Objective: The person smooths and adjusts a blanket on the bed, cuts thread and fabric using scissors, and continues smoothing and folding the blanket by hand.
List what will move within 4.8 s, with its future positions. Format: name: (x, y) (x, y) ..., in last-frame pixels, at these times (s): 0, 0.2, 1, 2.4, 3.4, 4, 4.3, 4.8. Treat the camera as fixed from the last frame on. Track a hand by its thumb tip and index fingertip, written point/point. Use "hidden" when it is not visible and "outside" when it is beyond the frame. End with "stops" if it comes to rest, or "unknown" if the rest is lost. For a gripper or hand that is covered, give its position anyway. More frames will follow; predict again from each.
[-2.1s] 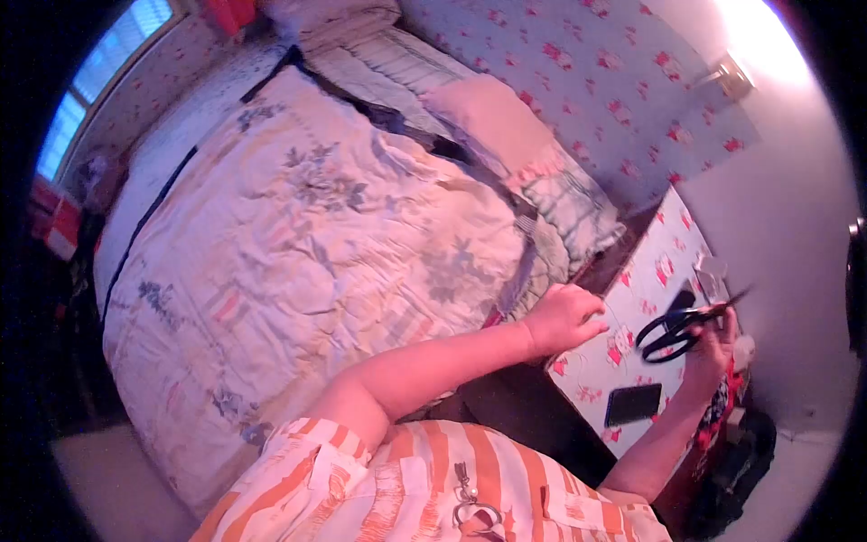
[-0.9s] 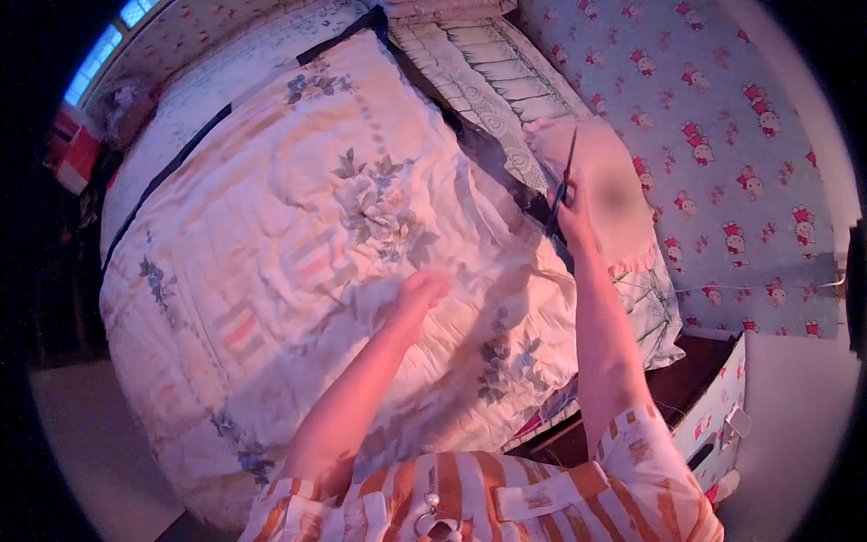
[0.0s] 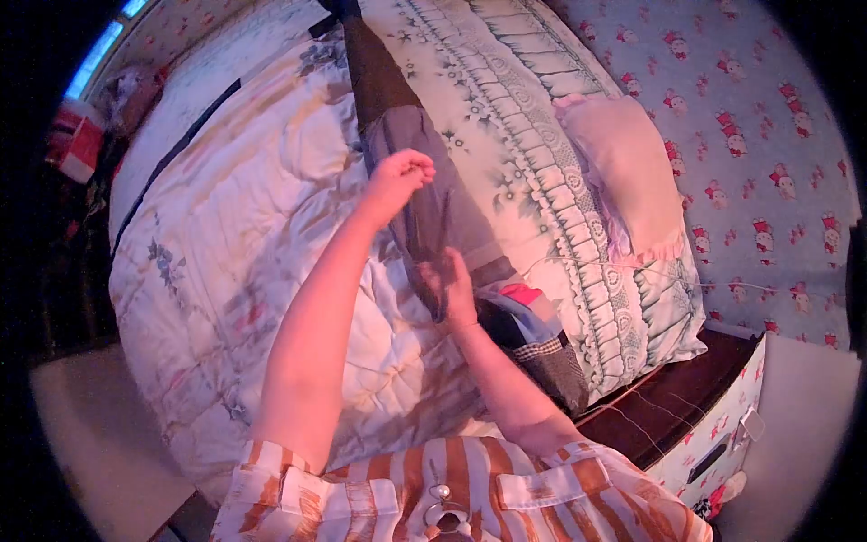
black-handled scissors: (442, 271) (453, 264) (457, 263) (446, 261) (712, 344) (688, 483) (690, 485) hidden
floral quilted blanket: (291, 257) (296, 251) (299, 248) (292, 255) (348, 248) stops
left hand: (427, 174)/(434, 169) (451, 197)/(452, 186) (449, 190)/(454, 185) (434, 191)/(428, 191) (354, 383)/(353, 381) (369, 429)/(368, 425) (386, 447)/(386, 444) (450, 397)/(451, 401)
right hand: (425, 269)/(435, 250) (439, 262)/(438, 253) (453, 261)/(450, 257) (442, 255)/(439, 260) (704, 357)/(716, 327) (692, 477)/(700, 475) (699, 475)/(703, 472) (638, 368)/(636, 354)

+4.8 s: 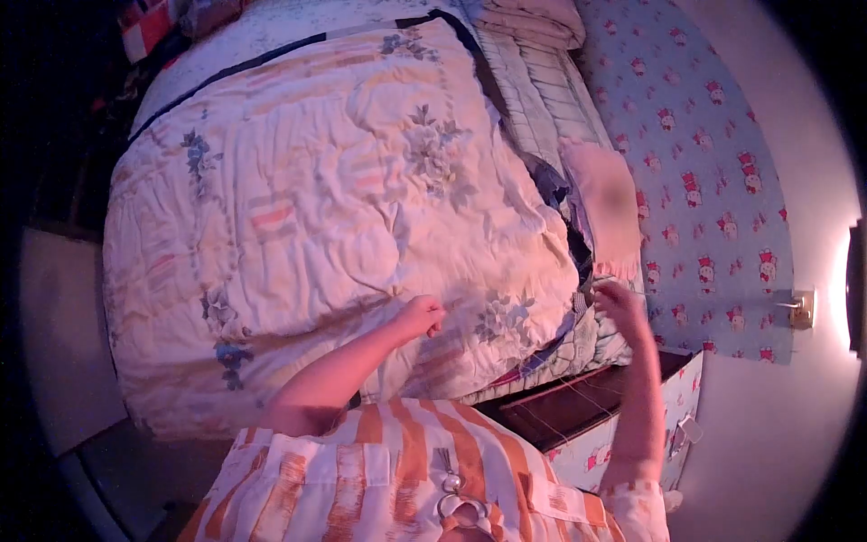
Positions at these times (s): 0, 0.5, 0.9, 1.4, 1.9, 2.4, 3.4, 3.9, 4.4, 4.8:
floral quilted blanket: (339, 217) (334, 221) (336, 219) (343, 217) (328, 232) (324, 238) (324, 239) (325, 245) stops
left hand: (442, 315)/(441, 321) (421, 294)/(429, 285) (399, 261)/(400, 257) (439, 194)/(445, 188) (399, 215)/(406, 201) (356, 224)/(359, 219) (369, 232)/(375, 214) (373, 243)/(383, 227) (380, 233)/(382, 222) (374, 225)/(371, 218)
right hand: (597, 301)/(595, 295) (456, 196)/(452, 189) (456, 198)/(451, 186) (440, 216)/(444, 208) (444, 234)/(440, 241) (436, 250)/(439, 245) stops

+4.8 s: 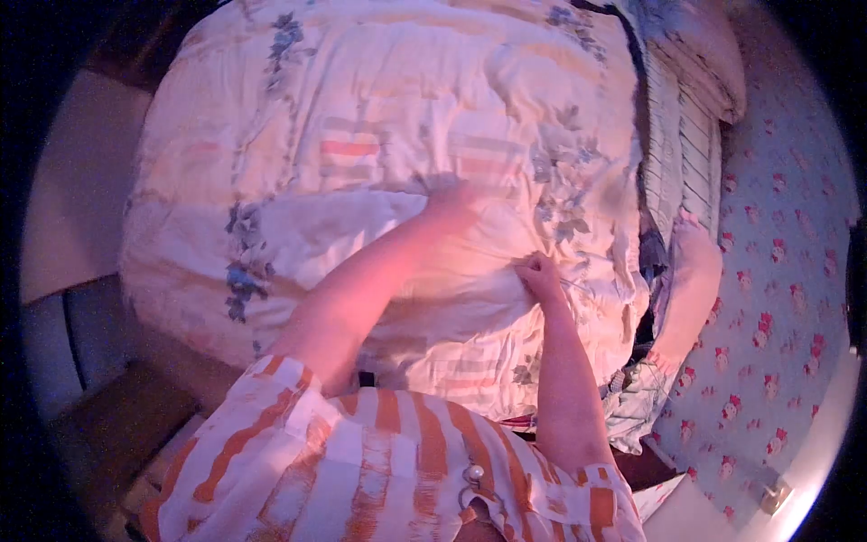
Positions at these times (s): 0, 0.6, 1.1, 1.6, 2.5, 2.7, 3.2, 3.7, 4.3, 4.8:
floral quilted blanket: (393, 190) (431, 178) (390, 167) (364, 194) (326, 175) (331, 176) (358, 176) (359, 177) (354, 177) (321, 183)
left hand: (467, 214)/(466, 203) (450, 219)/(436, 213) (448, 203)/(449, 209) (427, 262)/(438, 253) (369, 238)/(381, 235) (381, 207)/(392, 204) (419, 200)/(429, 196) (414, 208)/(415, 208) (401, 233)/(404, 228) (275, 372)/(289, 376)
right hand: (518, 269)/(528, 271) (517, 268)/(523, 269) (517, 271)/(527, 272) (446, 221)/(439, 222) (434, 271)/(434, 254) (426, 217)/(430, 196) (444, 226)/(464, 205) (441, 226)/(457, 205) (441, 229)/(453, 206) (348, 286)/(338, 276)

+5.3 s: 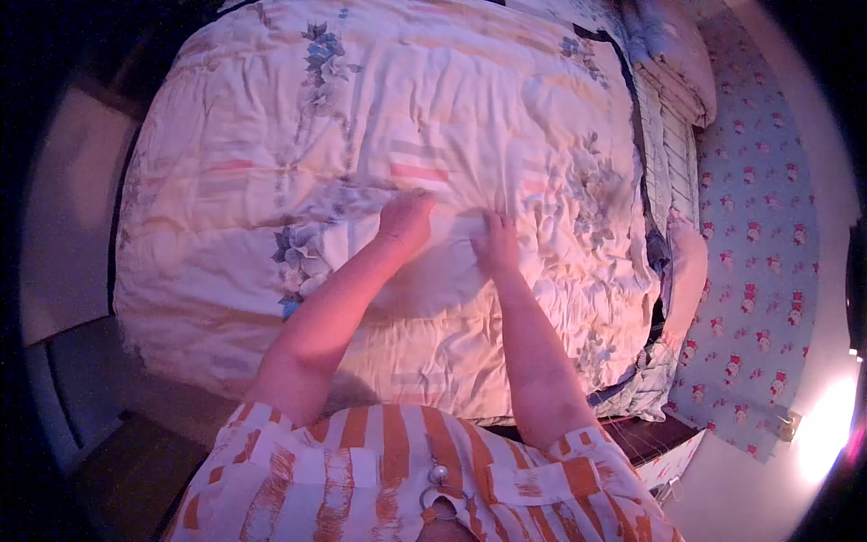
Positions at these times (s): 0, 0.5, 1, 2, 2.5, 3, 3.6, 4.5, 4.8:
floral quilted blanket: (400, 201) (407, 198) (411, 208) (331, 225) (366, 212) (373, 215) (365, 215) (341, 217) (349, 212)
left hand: (427, 218)/(432, 213) (450, 221)/(455, 219) (420, 322)/(421, 309) (341, 224)/(349, 218) (344, 236)/(336, 233) (359, 221)/(355, 214) (337, 225)/(326, 224) (341, 210)/(342, 206) (368, 221)/(376, 218)
right hand: (477, 237)/(487, 214) (478, 241)/(485, 215) (480, 236)/(484, 215) (379, 269)/(374, 254) (379, 259)/(369, 245) (390, 266)/(381, 250) (403, 264)/(396, 252) (400, 248)/(394, 225) (401, 252)/(398, 227)

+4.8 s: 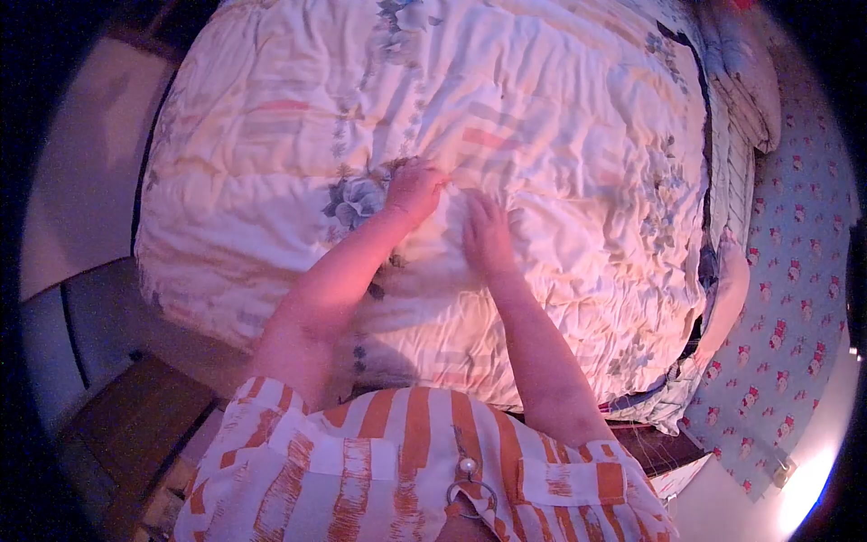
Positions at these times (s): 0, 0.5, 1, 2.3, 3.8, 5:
floral quilted blanket: (431, 173) (441, 171) (448, 170) (415, 201) (427, 388) (353, 150)
left hand: (438, 184)/(446, 182) (449, 195)/(442, 193) (460, 193)/(451, 195) (420, 228)/(427, 233) (421, 513)/(438, 514) (400, 181)/(408, 178)
right hand: (470, 224)/(473, 196) (474, 225)/(473, 200) (475, 223)/(475, 199) (435, 267)/(429, 248) (480, 401)/(481, 393) (447, 218)/(456, 192)

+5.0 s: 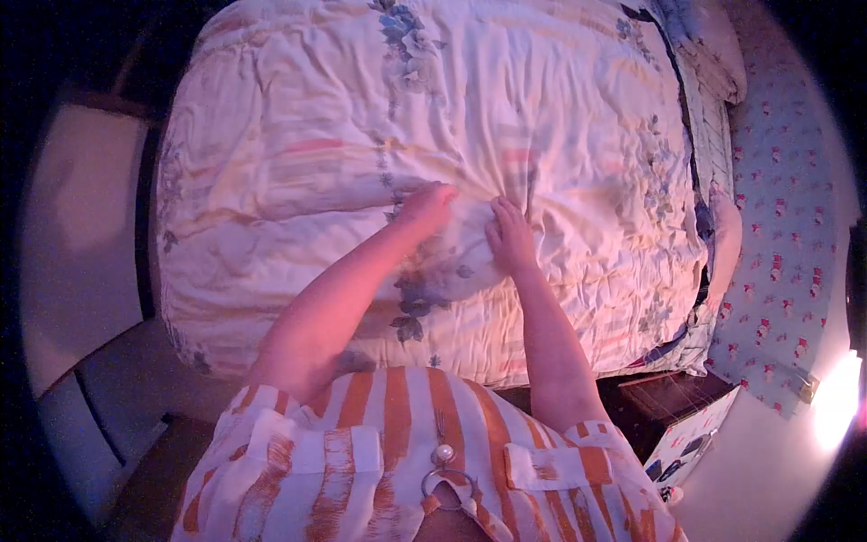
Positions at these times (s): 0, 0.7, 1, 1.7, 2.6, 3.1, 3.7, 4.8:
floral quilted blanket: (433, 187) (464, 180) (439, 185) (337, 230) (337, 230) (337, 230) (390, 203) (380, 200)
left hand: (448, 202)/(453, 198) (450, 223)/(442, 220) (419, 298)/(409, 287) (378, 317)/(374, 317) (424, 343)/(409, 346) (404, 337)/(391, 333) (339, 227)/(345, 215) (332, 229)/(338, 216)
right hand: (493, 227)/(497, 204) (492, 231)/(495, 207) (492, 233)/(493, 211) (405, 388)/(401, 379) (476, 365)/(481, 365) outside/(523, 517) (617, 335)/(627, 317) (422, 218)/(428, 185)

